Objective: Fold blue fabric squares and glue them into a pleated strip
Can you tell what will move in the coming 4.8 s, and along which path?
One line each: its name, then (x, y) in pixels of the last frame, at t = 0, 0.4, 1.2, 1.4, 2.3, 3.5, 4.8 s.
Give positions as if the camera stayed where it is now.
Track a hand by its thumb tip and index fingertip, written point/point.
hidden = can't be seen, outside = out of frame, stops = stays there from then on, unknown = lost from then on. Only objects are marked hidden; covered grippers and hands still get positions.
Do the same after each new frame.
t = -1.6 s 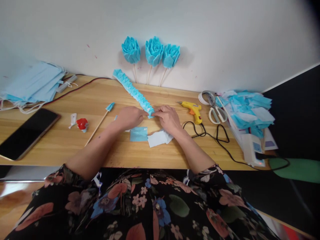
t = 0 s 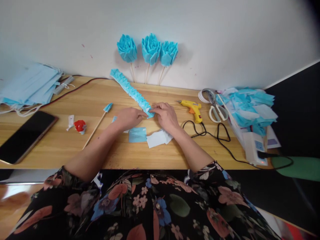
white and pale blue fabric square: (155, 139) (155, 139) (155, 139) (155, 139) (155, 139) (155, 139) (151, 125)
left hand: (140, 115)/(147, 116) (141, 115)/(147, 116) (141, 116)/(146, 117) (140, 116)/(146, 118) (139, 114)/(146, 114) (141, 113)/(146, 113) (151, 109)/(158, 118)
right hand: (160, 112)/(149, 112) (164, 113)/(153, 113) (156, 112)/(148, 115) (155, 112)/(148, 115) (160, 109)/(151, 115) (169, 108)/(161, 104) (156, 119)/(157, 120)

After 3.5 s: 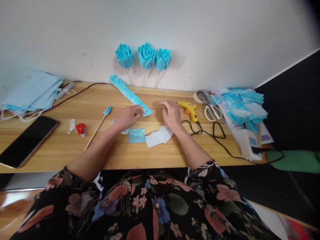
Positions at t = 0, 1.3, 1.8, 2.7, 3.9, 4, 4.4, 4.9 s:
white and pale blue fabric square: (154, 139) (149, 125) (138, 106) (145, 111) (146, 109) (147, 110) (151, 108) (148, 107)
left hand: (139, 114)/(144, 114) (148, 109)/(155, 118) (141, 103)/(142, 104) (148, 115)/(149, 107) (148, 116)/(151, 103) (148, 116)/(151, 103) (146, 110)/(146, 96) (148, 109)/(145, 116)
right hand: (166, 109)/(158, 105) (154, 119)/(154, 120) (148, 108)/(148, 107) (151, 115)/(150, 116) (152, 111)/(153, 99) (152, 112)/(152, 98) (151, 115)/(149, 106) (151, 113)/(150, 104)

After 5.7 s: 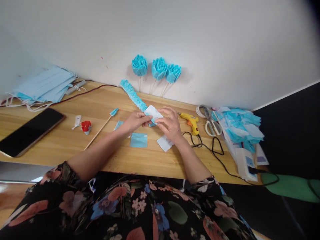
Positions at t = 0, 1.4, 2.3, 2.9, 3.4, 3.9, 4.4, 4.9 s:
left hand: (152, 117)/(150, 123) (151, 115)/(149, 121) (152, 116)/(149, 120) (152, 117)/(149, 120) (153, 119)/(150, 123) (154, 117)/(150, 123) (151, 115)/(149, 120) (150, 112)/(151, 116)
right hand: (157, 122)/(155, 123) (157, 123)/(156, 115) (159, 119)/(160, 105) (156, 122)/(155, 123) (157, 120)/(158, 120) (157, 119)/(158, 119) (155, 122)/(155, 123) (156, 121)/(155, 122)

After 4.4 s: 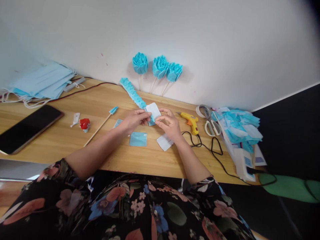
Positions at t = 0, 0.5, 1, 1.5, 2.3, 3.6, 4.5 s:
left hand: (152, 114)/(149, 119) (151, 111)/(151, 115) (147, 110)/(148, 111) (148, 109)/(148, 108) (151, 111)/(148, 113) (151, 117)/(149, 111) (151, 112)/(149, 117)
right hand: (155, 121)/(155, 122) (156, 120)/(155, 121) (159, 118)/(154, 117) (155, 121)/(157, 113) (160, 116)/(160, 117) (155, 120)/(154, 111) (161, 119)/(159, 106)

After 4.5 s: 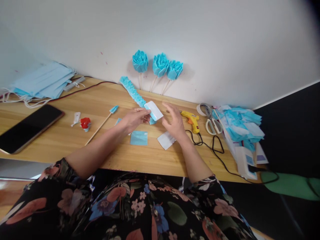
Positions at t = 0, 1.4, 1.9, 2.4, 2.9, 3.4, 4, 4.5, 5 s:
right hand: (162, 118)/(160, 104) (158, 116)/(158, 111) (160, 115)/(159, 113) (157, 118)/(157, 113) (157, 119)/(162, 103) (158, 118)/(157, 118) (157, 118)/(154, 120) (156, 119)/(153, 121) (157, 117)/(158, 117)

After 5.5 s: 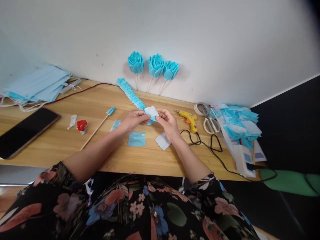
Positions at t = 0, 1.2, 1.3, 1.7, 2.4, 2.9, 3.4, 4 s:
right hand: (155, 116)/(156, 112) (156, 116)/(156, 108) (155, 117)/(156, 108) (154, 118)/(154, 109) (155, 117)/(154, 108) (154, 117)/(153, 107) (150, 124)/(151, 109) (151, 121)/(152, 108)

